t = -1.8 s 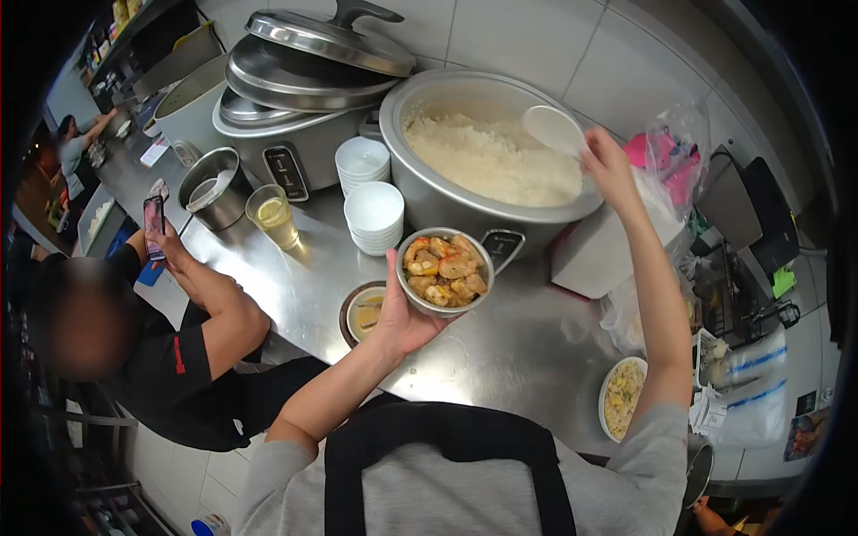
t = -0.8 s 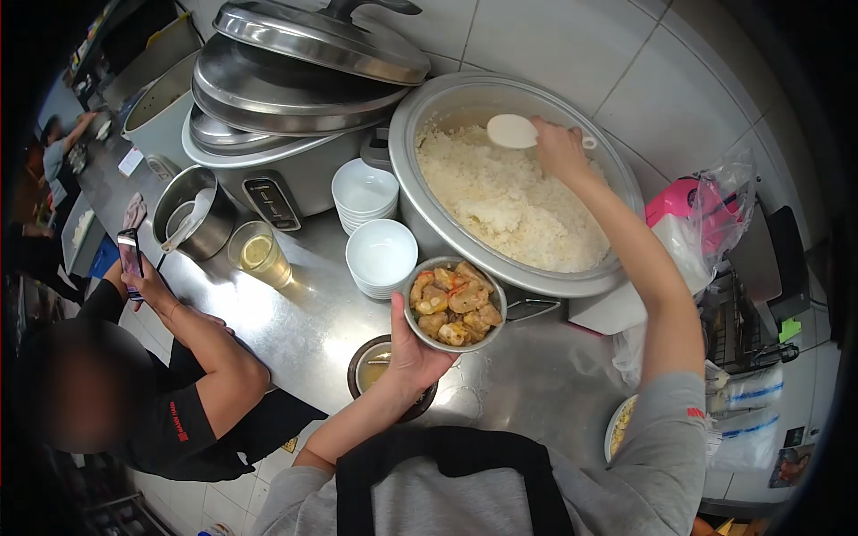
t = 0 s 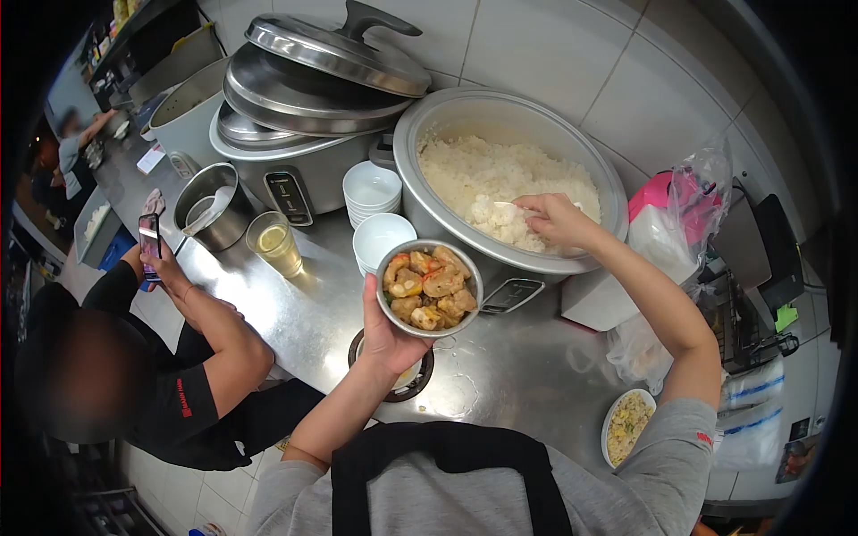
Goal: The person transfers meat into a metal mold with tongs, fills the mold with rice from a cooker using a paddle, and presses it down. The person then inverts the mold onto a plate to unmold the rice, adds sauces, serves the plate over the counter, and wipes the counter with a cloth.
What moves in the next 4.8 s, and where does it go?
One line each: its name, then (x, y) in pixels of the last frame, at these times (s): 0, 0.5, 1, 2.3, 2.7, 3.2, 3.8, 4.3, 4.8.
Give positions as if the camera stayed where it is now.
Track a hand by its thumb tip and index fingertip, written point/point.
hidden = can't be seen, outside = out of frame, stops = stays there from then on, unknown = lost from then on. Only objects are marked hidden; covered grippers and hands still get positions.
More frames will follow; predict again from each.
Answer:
round metal mold with meat and rice: (429, 287) (477, 174) (508, 142) (447, 118) (435, 119) (467, 130) (503, 146) (494, 140) (499, 139)
white plastic rice paddle: (516, 213) (557, 139) (525, 125) (503, 131) (483, 160) (492, 171) (522, 129) (521, 133) (550, 113)
left hand: (364, 266)/(428, 255) (427, 134)/(471, 138) (478, 101)/(505, 107) (397, 78)/(446, 91) (381, 81)/(431, 92) unknown
right hand: (532, 218)/(516, 201) (571, 154)/(558, 143) (568, 169)/(548, 128) (501, 132)/(495, 130) (484, 158)/(485, 151) (494, 169)/(500, 174) (553, 173)/(536, 136) (565, 173)/(539, 128) (578, 139)/(560, 100)

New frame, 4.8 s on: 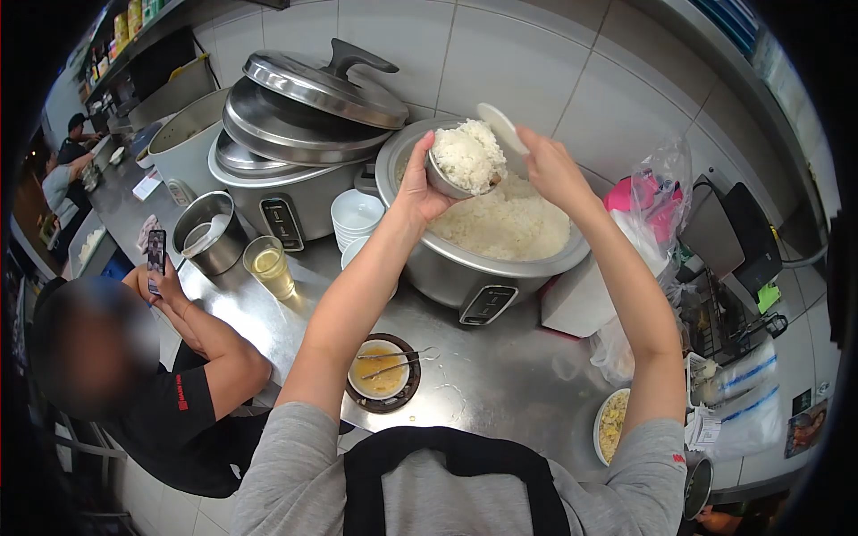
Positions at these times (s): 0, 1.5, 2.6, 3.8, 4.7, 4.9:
round metal mold with meat and rice: (465, 161) (436, 149) (395, 146) (461, 156) (448, 148) (441, 139)
white plastic rice paddle: (508, 134) (456, 142) (458, 195) (490, 130) (482, 135) (499, 173)
left hand: (428, 125)/(465, 132) (405, 114)/(429, 119) (347, 126)/(393, 123) (422, 126)/(455, 128) (412, 121)/(442, 120) (402, 122)/(431, 114)
right hand: (533, 153)/(516, 121) (478, 160)/(469, 137) (470, 198)/(464, 198) (517, 149)/(499, 128) (508, 158)/(501, 134) (501, 171)/(500, 158)

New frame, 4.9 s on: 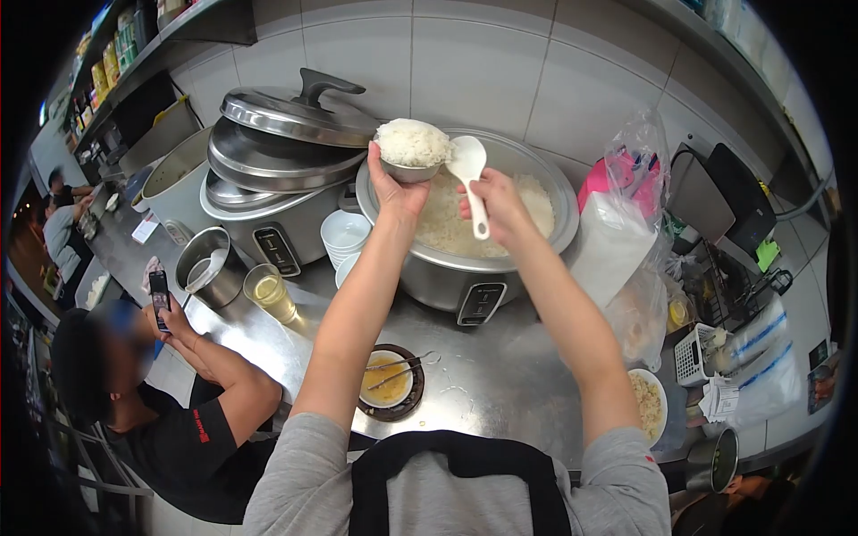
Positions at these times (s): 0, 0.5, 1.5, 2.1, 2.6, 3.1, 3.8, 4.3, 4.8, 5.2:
round metal mold with meat and rice: (410, 150) (414, 148) (401, 149) (371, 158) (371, 159) (401, 160) (415, 164) (424, 153) (421, 161) (423, 171)
white plastic rice paddle: (469, 174) (452, 146) (406, 121) (432, 192) (433, 215) (466, 154) (462, 142) (474, 156) (452, 139) (437, 156)
left hand: (370, 140)/(398, 128) (383, 133)/(404, 126) (352, 130)/(396, 126) (327, 146)/(362, 134) (326, 146)/(362, 135) (359, 143)/(389, 135) (375, 140)/(408, 134) (382, 134)/(410, 123) (380, 135)/(413, 132) (383, 142)/(418, 138)
right hand: (470, 172)/(469, 159) (461, 172)/(451, 149) (450, 142)/(422, 120) (441, 190)/(425, 181) (443, 215)/(429, 206) (479, 173)/(469, 156) (486, 165)/(470, 133) (474, 177)/(473, 155) (486, 180)/(460, 142) (487, 181)/(450, 148)

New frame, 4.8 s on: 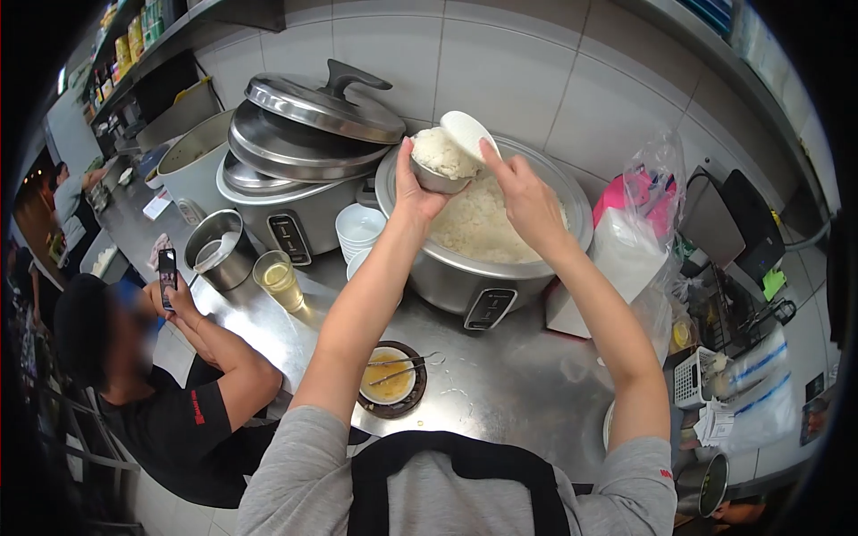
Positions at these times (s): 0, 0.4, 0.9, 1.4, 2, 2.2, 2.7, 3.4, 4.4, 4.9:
round metal mold with meat and rice: (444, 162) (445, 173) (452, 179) (444, 183) (438, 173) (437, 168) (442, 166) (395, 157) (380, 168) (435, 173)
white plastic rice paddle: (477, 143) (461, 158) (464, 154) (454, 158) (453, 149) (486, 124) (466, 158) (473, 145) (445, 220) (451, 153)
left hand: (406, 133)/(438, 133) (408, 140)/(442, 139) (410, 137)/(452, 145) (406, 143)/(446, 149) (403, 143)/(439, 142) (395, 145)/(434, 139) (407, 144)/(432, 136) (349, 138)/(389, 132) (342, 152)/(374, 143) (405, 148)/(432, 143)
right hand: (507, 186)/(485, 146) (509, 187)/(475, 151) (514, 169)/(473, 141) (503, 168)/(463, 144) (492, 169)/(471, 148) (503, 160)/(488, 140) (483, 193)/(477, 171) (494, 157)/(486, 145) (454, 223)/(449, 220) (492, 182)/(468, 147)

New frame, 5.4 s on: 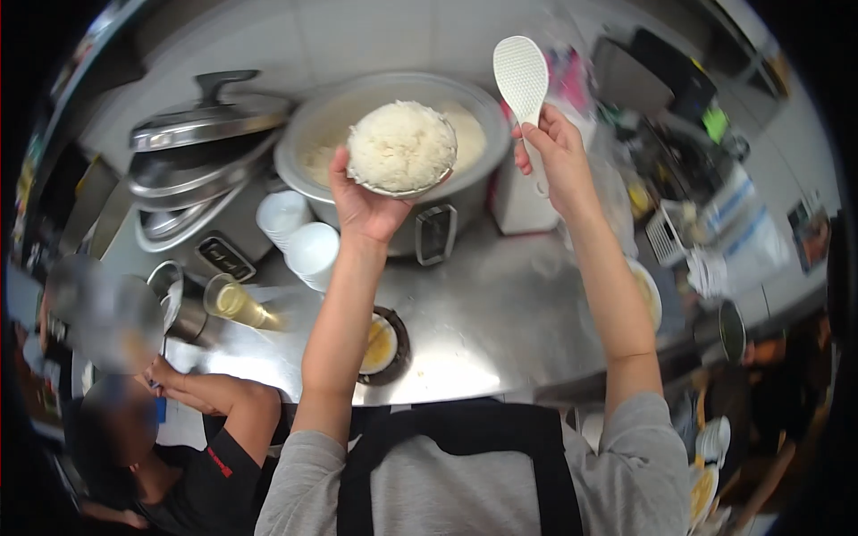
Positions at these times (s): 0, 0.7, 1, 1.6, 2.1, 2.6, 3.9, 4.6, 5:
round metal mold with meat and rice: (401, 149) (517, 325) (519, 327) (518, 325) (525, 321) (530, 315) (525, 308) (528, 301) (524, 297)
white plastic rice paddle: (526, 100) (562, 315) (553, 309) (523, 310) (542, 306) (542, 277) (530, 298) (541, 292) (541, 271)
left hand: (342, 144)/(393, 114) (486, 309)/(495, 304) (518, 341)/(486, 300) (524, 353)/(495, 292) (532, 351)/(505, 292) (551, 348)/(503, 298) (538, 340)/(502, 282) (537, 332)/(511, 267) (546, 326)/(498, 273)
right hand: (524, 125)/(518, 105) (557, 326)/(552, 312) (553, 316)/(548, 312) (545, 316)/(541, 306) (558, 326)/(559, 316) (566, 288)/(562, 278) (549, 319)/(549, 304) (552, 319)/(554, 303) (557, 291)/(550, 276)

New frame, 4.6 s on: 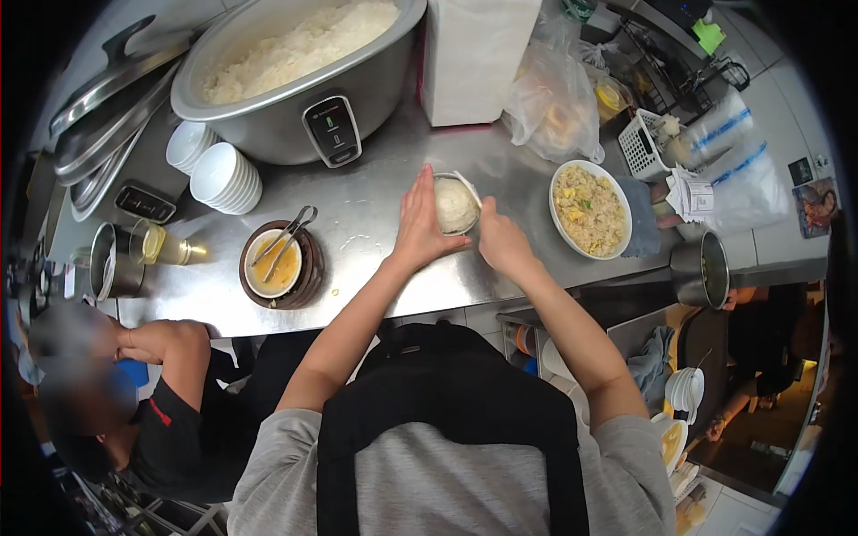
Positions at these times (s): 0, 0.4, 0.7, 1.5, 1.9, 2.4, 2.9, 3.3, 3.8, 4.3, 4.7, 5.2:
round metal mold with meat and rice: (453, 204) (444, 198) (448, 197) (440, 191) (438, 190) (437, 192) (437, 192) (437, 192) hidden hidden hidden hidden
white plastic rice paddle: (472, 193) (471, 168) (479, 198) (461, 185) (447, 174) (442, 198) (278, 30) hidden hidden hidden hidden hidden
left hand: (467, 241)/(429, 163) (476, 235)/(409, 169) (456, 228)/(418, 149) (446, 222)/(410, 144) (441, 218)/(396, 147) (410, 232)/(368, 170) (324, 410)/(319, 393) outside/(315, 515) outside outside outside (172, 534)/(177, 535)
right hand: (486, 225)/(489, 207) (492, 192)/(484, 174) (483, 225)/(486, 205) (464, 218)/(470, 194) (477, 202)/(462, 160) (470, 216)/(436, 178) (310, 40)/(308, 24) (193, 88)/(181, 68) outside (234, 529)/(227, 526) (183, 528)/(179, 525) (151, 451)/(150, 444)

